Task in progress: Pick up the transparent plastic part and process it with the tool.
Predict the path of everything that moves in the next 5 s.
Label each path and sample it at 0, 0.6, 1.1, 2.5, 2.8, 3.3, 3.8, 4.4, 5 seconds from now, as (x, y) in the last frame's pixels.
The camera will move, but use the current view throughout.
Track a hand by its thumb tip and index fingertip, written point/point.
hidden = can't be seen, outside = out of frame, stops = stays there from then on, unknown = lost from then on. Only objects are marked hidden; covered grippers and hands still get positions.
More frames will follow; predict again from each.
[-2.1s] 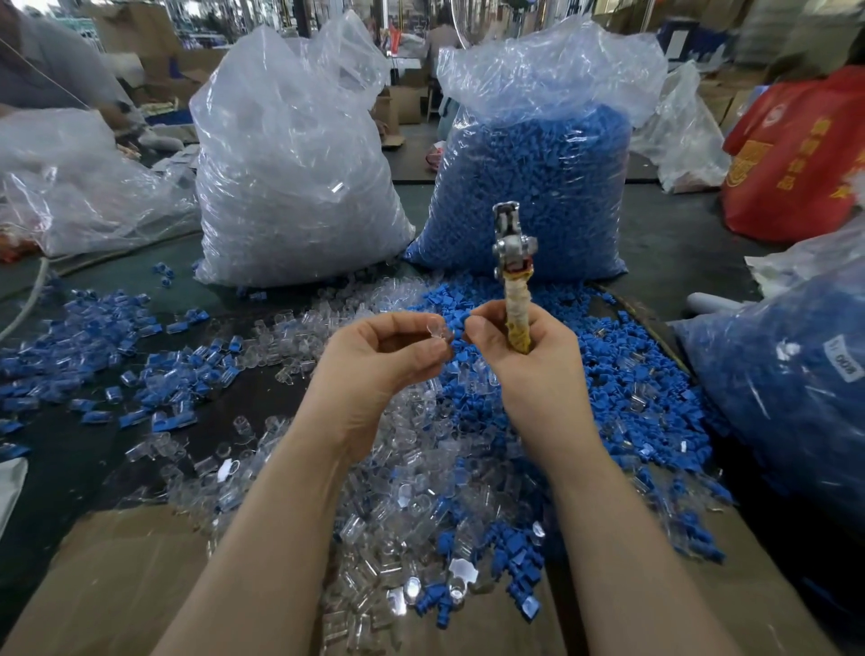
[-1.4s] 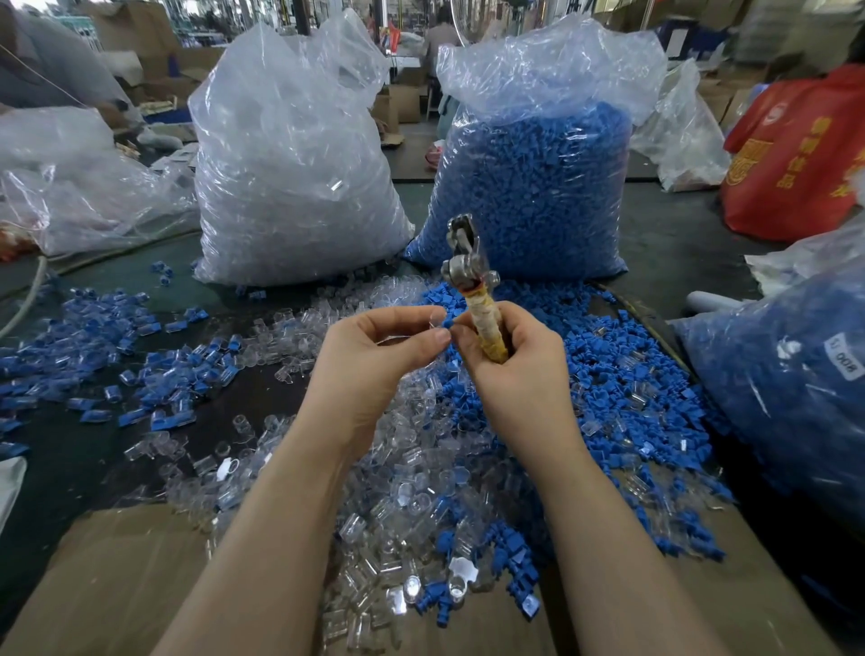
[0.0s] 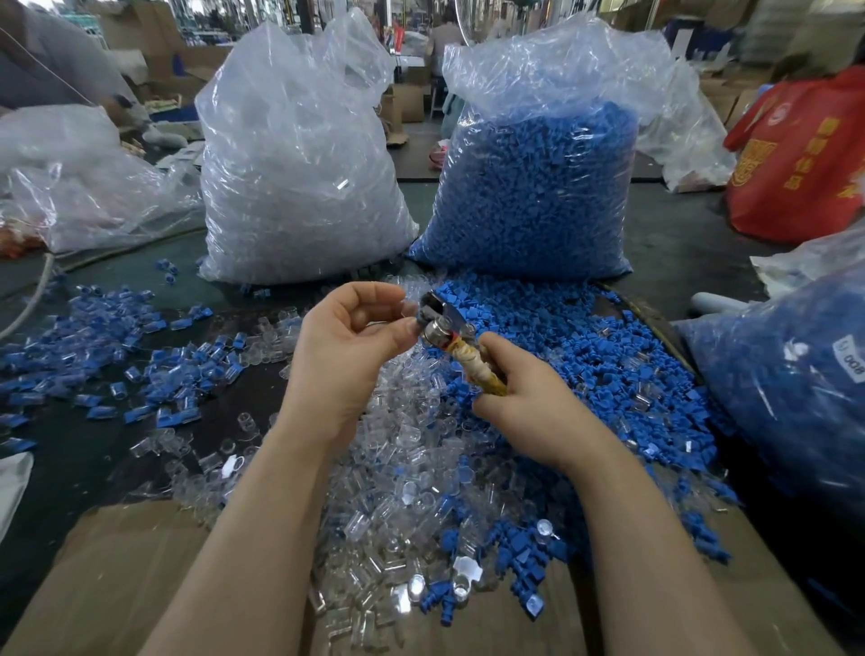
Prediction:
pliers with yellow taped handle: (459, 348) (462, 349) (472, 339) (450, 377) (479, 362) (461, 374) (474, 348) (464, 372) (484, 324)
transparent plastic part: (409, 311) (416, 311) (333, 301) hidden hidden hidden hidden hidden hidden
small blue plastic part: (420, 319) (425, 319) (339, 304) hidden hidden hidden hidden hidden hidden
transparent plastic part: hidden hidden hidden hidden hidden hidden (423, 342) (394, 325) (408, 320)
left hand: (417, 327)/(406, 296) (427, 324)/(411, 295) (334, 312)/(342, 303) (427, 393)/(423, 391) (437, 398)/(428, 385) (423, 375)/(423, 377) (414, 354)/(423, 336) (393, 338)/(393, 314) (407, 330)/(405, 313)
right hand: (474, 401)/(476, 381) (488, 398)/(484, 382) (476, 369)/(495, 361) (483, 401)/(489, 397) (510, 388)/(521, 387) (491, 400)/(494, 394) (478, 372)/(499, 381) (480, 398)/(500, 398) (478, 361)/(488, 363)

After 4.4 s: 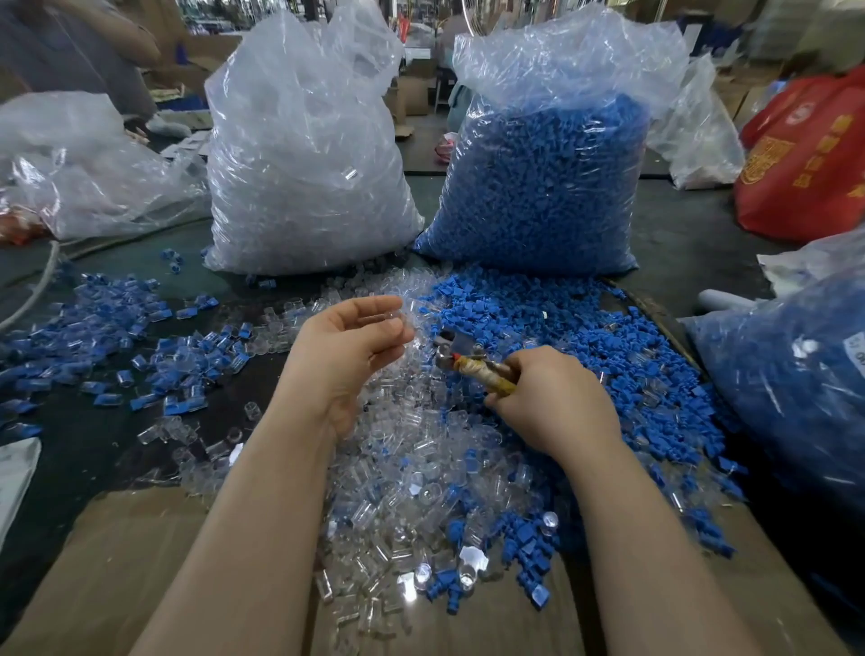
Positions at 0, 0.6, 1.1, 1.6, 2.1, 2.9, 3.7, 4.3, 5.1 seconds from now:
pliers with yellow taped handle: (470, 365) (491, 318) (495, 290) (492, 291) (493, 291) (489, 291) (469, 337) stops
transparent plastic part: (401, 317) (417, 312) (439, 316) (449, 325) (451, 322) (451, 320) (424, 303) (427, 309) (431, 309)
small blue plastic part: hidden hidden hidden (460, 327) (460, 327) (458, 325) (432, 307) (434, 312) (437, 312)
left hand: (401, 330)/(401, 305) (415, 322)/(413, 305) (434, 328)/(440, 310) (445, 331)/(453, 310) (453, 334)/(452, 309) (452, 331)/(451, 307) (424, 307)/(419, 279) stops
right hand: (486, 391)/(506, 392) (485, 354)/(495, 356) (462, 325)/(474, 337) (464, 335)/(468, 342) (461, 330)/(462, 335) (463, 324)/(462, 337) (456, 379)/(470, 373) (475, 392)/(470, 378) (482, 397)/(471, 372)

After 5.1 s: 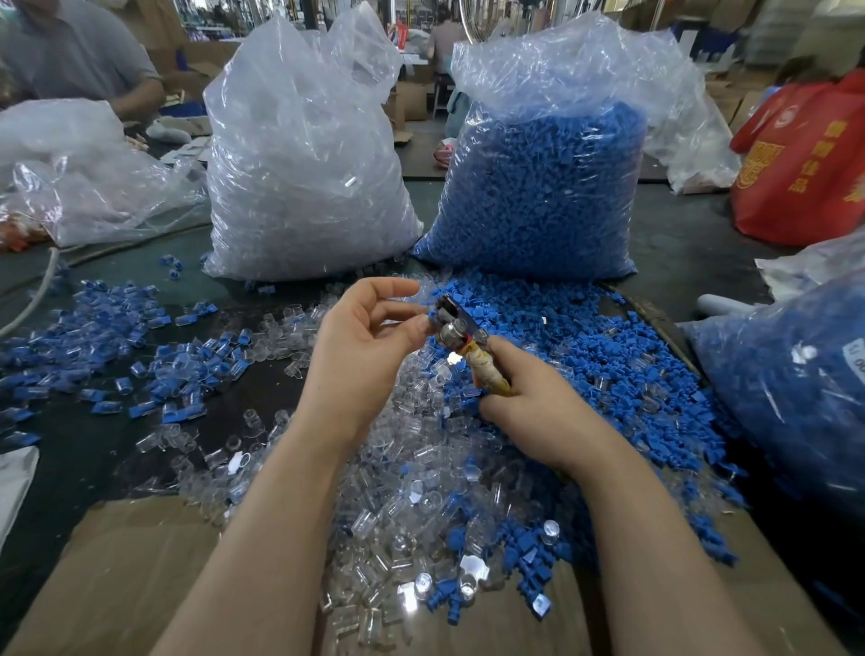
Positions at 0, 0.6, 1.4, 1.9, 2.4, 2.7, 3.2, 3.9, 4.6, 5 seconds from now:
pliers with yellow taped handle: (470, 349) (464, 350) (473, 355) (452, 352) (462, 348) (444, 364) (467, 326) (498, 278) (490, 281) (488, 279)
transparent plastic part: (430, 317) (398, 311) hidden hidden hidden hidden hidden hidden hidden hidden
small blue plastic part: (437, 319) (405, 314) hidden hidden hidden hidden hidden hidden hidden hidden
transparent plastic part: hidden hidden hidden hidden hidden hidden hidden (429, 346) (449, 338) (446, 334)
left hand: (426, 321)/(421, 290) (397, 322)/(404, 302) (341, 286)/(358, 307) (445, 323)/(439, 338) (400, 330)/(407, 339) (393, 342)/(394, 350) (382, 387)/(405, 375) (437, 364)/(437, 337) (460, 353)/(448, 333) (454, 351)/(444, 320)
right hand: (481, 404)/(471, 379) (479, 390)/(479, 375) (492, 376)/(488, 335) (483, 388)/(480, 330) (476, 382)/(500, 394) (467, 395)/(492, 399) (474, 361)/(494, 374) (475, 332)/(471, 329) (468, 326)/(474, 344) (469, 326)/(478, 343)

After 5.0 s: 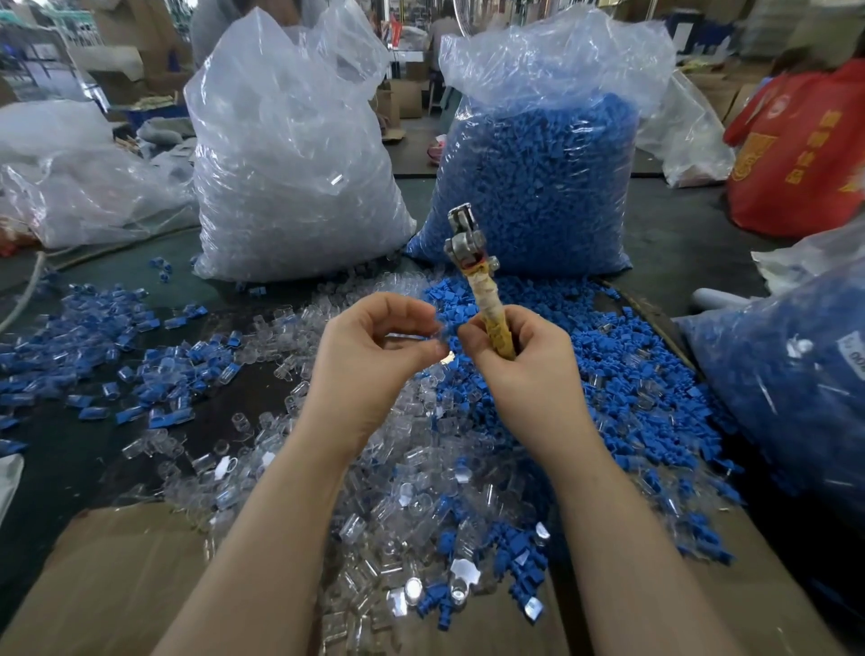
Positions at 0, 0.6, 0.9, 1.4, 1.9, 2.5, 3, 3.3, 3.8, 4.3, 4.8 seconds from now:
pliers with yellow taped handle: (480, 277) (471, 282) (468, 284) (473, 300) (456, 331) (455, 338) (477, 322) (494, 321) (469, 354) (446, 379) (446, 378)
transparent plastic part: (438, 334) (439, 327) (439, 326) (420, 304) (405, 295) (408, 301) (289, 304) hidden hidden hidden hidden
small blue plastic part: (453, 334) (450, 328) (447, 327) (425, 308) (411, 299) (413, 305) (295, 309) hidden hidden hidden hidden
left hand: (446, 351)/(435, 320) (448, 339)/(440, 323) (445, 337)/(438, 323) (426, 317)/(415, 300) (407, 308)/(402, 292) (410, 311)/(404, 297) (288, 305)/(299, 300) (182, 346)/(202, 334) (202, 319)/(231, 319) (369, 371)/(374, 363) (391, 393)/(407, 384)
right hand: (461, 325)/(470, 342) (454, 330)/(463, 345) (449, 332)/(458, 345) (455, 361)/(462, 353) (459, 396)/(463, 374) (481, 399)/(475, 382) (485, 360)/(497, 354) (515, 352)/(514, 343) (484, 397)/(491, 396) (494, 406)/(489, 404) (489, 400)/(492, 397)

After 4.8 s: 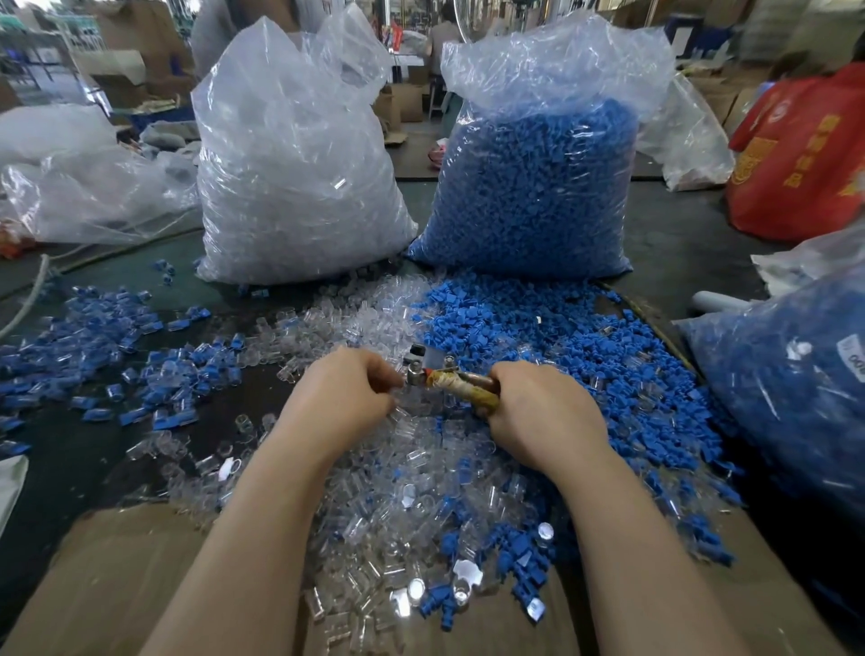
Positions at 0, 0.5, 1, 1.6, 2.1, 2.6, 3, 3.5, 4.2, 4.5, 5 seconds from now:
pliers with yellow taped handle: (447, 380) (477, 314) (521, 277) (513, 274) (500, 278) (503, 279) (498, 280) (484, 286) (464, 339) stops
transparent plastic part: hidden hidden (431, 321) (449, 329) (448, 322) (452, 326) (454, 325) (447, 326) (417, 303) stops
small blue plastic part: hidden hidden hidden hidden (459, 321) (460, 326) (463, 325) (454, 327) (422, 307) stops
left hand: (394, 394)/(409, 385) (410, 383)/(412, 374) (434, 339)/(427, 316) (462, 351)/(444, 315) (459, 344)/(442, 327) (457, 341)/(445, 328) (460, 341)/(446, 327) (448, 338)/(439, 329) (420, 316)/(410, 304) stops
right hand: (490, 402)/(494, 399) (479, 353)/(478, 357) (480, 322)/(481, 321) (467, 314)/(472, 321) (456, 320)/(464, 325) (462, 319)/(467, 327) (464, 322)/(466, 332) (460, 327)/(458, 334) (460, 390)/(470, 376) (466, 394)/(470, 373) (484, 394)/(469, 366)

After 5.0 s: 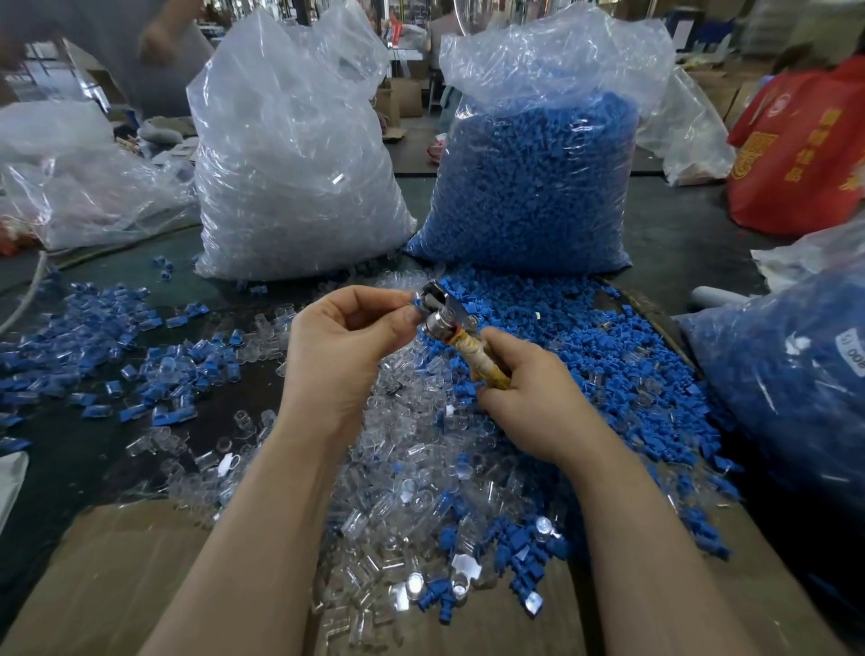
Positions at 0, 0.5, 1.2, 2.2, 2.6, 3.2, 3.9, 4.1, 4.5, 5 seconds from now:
pliers with yellow taped handle: (464, 341) (477, 334) (474, 339) (449, 369) (451, 366) (523, 279) (503, 283) (499, 284) (485, 290) (480, 296)
transparent plastic part: (415, 302) (306, 292) hidden (83, 487) stops
small blue plastic part: (420, 307) (313, 298) hidden (87, 478) stops
small blue plastic part: hidden hidden hidden hidden hidden (473, 330) (460, 329) (455, 330) (450, 326) (449, 323)
left hand: (421, 316)/(410, 303) (307, 294)/(317, 294) (128, 362)/(136, 358) (393, 401)/(405, 395) (382, 388)/(396, 382) (437, 344)/(426, 319) (452, 339)/(438, 305) (450, 341)/(446, 305) (451, 340)/(445, 304) (449, 337)/(445, 315)
right hand: (482, 389)/(467, 362) (488, 362)/(493, 353) (489, 366)/(495, 366) (473, 385)/(478, 386) (474, 383)/(479, 386) (475, 320)/(478, 322) (462, 317)/(469, 327) (459, 321)/(466, 327) (455, 323)/(464, 336) (455, 328)/(459, 335)

